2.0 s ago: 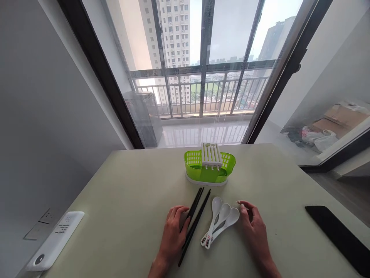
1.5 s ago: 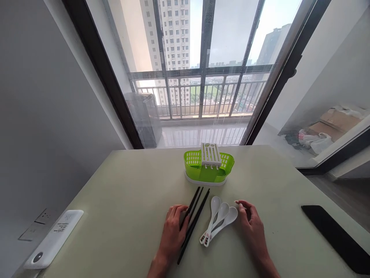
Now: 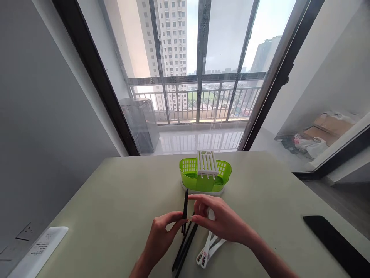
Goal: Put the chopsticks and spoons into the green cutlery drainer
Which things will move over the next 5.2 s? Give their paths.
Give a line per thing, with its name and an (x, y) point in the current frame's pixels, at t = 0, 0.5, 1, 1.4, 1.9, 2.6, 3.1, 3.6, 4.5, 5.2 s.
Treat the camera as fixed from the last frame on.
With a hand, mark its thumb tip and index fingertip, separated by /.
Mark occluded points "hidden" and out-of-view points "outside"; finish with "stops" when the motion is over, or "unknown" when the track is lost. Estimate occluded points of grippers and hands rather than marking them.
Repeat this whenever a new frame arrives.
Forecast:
pair of black chopsticks: (185, 212) (182, 214) (186, 210) (189, 208) (190, 205) (190, 191) (193, 157) (194, 160) stops
left hand: (186, 220)/(188, 216) (181, 220)/(184, 218) (186, 219)/(188, 218) (188, 221)/(190, 220) (187, 222)/(189, 221) (179, 212)/(178, 205) (171, 206)/(172, 204) (171, 207)/(172, 205) (184, 214)/(184, 219) (193, 232)/(188, 228)
right hand: (191, 215)/(187, 202) (175, 207)/(178, 216) (183, 201)/(185, 205) (188, 199)/(190, 204) (191, 197)/(193, 203) (201, 171)/(202, 177) (194, 138)/(198, 143) (193, 144)/(197, 144) (196, 162)/(200, 152) (244, 216)/(244, 208)

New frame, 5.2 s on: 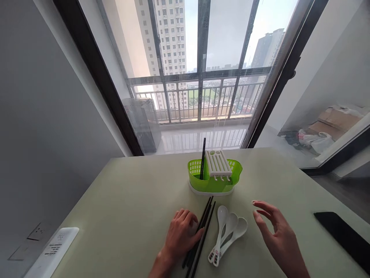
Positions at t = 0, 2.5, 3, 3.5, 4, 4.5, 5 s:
pair of black chopsticks: (198, 229) (198, 234) (196, 231) (171, 197) (193, 157) (199, 157) (202, 157)
left hand: (202, 230)/(197, 226) (198, 229)/(196, 227) (188, 223)/(185, 221) (156, 189)/(152, 188) (194, 150)/(188, 147) (204, 150)/(199, 148) (179, 160)/(176, 161)

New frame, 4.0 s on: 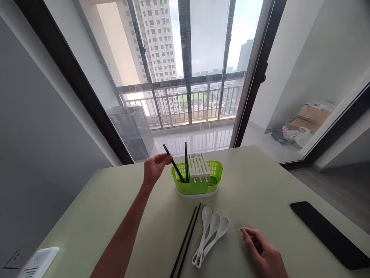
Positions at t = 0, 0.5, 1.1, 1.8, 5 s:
pair of black chopsticks: (174, 164) (182, 163) (185, 162) stops
pair of black chopsticks: (186, 240) (186, 240) (186, 240) (186, 240) (160, 205)
left hand: (173, 157)/(170, 155) (185, 156)/(182, 154) (161, 168)/(161, 168) (184, 233)/(184, 231) (146, 196)/(146, 196)

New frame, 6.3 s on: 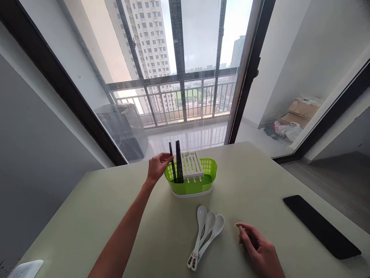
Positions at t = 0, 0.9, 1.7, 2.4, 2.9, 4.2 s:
white soup spoon: (200, 229) (200, 229) (192, 228) (166, 166) (179, 180) (178, 183)
left hand: (176, 157)/(172, 156) (200, 212)/(202, 203) (195, 202)/(197, 205) (158, 168)/(159, 162) (175, 183)/(179, 180) (210, 218)/(213, 209)

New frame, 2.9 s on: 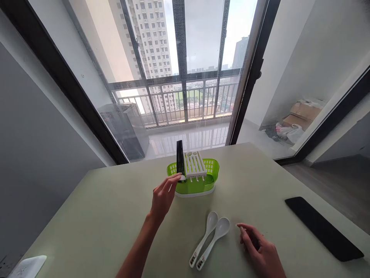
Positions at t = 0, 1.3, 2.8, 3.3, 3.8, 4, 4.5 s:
white soup spoon: (206, 235) (206, 235) hidden (154, 214) (164, 169) (166, 174) (172, 177)
left hand: (178, 182)/(182, 178) (212, 217)/(215, 208) unknown

